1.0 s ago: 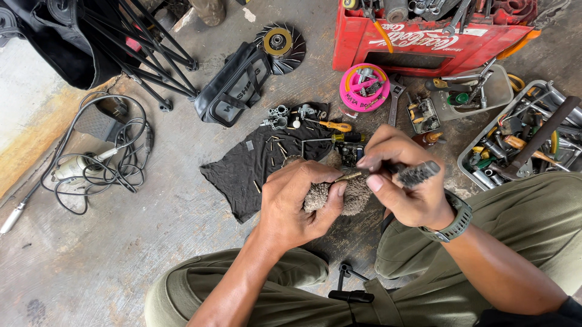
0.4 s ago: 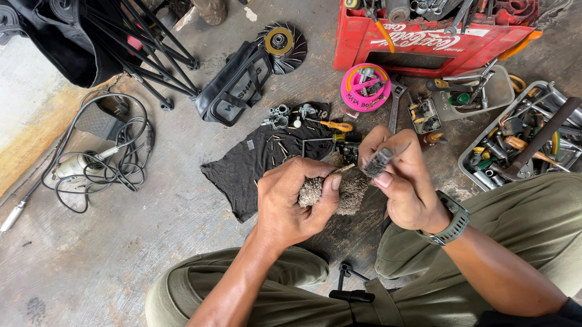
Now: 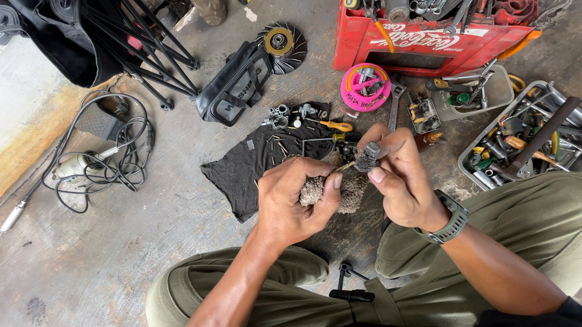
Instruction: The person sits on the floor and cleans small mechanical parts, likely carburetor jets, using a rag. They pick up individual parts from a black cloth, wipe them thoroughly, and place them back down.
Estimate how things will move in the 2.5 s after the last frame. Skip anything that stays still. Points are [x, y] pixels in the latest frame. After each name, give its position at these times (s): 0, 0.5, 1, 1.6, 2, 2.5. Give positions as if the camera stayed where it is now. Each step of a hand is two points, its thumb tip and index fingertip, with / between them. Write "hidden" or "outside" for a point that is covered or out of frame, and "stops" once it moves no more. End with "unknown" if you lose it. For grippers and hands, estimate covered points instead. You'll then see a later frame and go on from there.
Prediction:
small brass carburetor jet: [343, 168] [343, 168] [343, 166] [344, 168] [340, 167] [332, 160]
small dark wire brush: [368, 157] [365, 158] [366, 156] [366, 156] [359, 153] [348, 149]
left hand: [336, 173]/[334, 175] [338, 173]/[336, 175] [339, 174]/[334, 176] [338, 175]/[336, 178] [339, 173]/[337, 175] [326, 165]/[328, 170]
right hand: [375, 171]/[378, 159] [374, 169]/[378, 158] [374, 169]/[379, 159] [374, 169]/[378, 158] [371, 161]/[376, 156] [367, 150]/[367, 159]

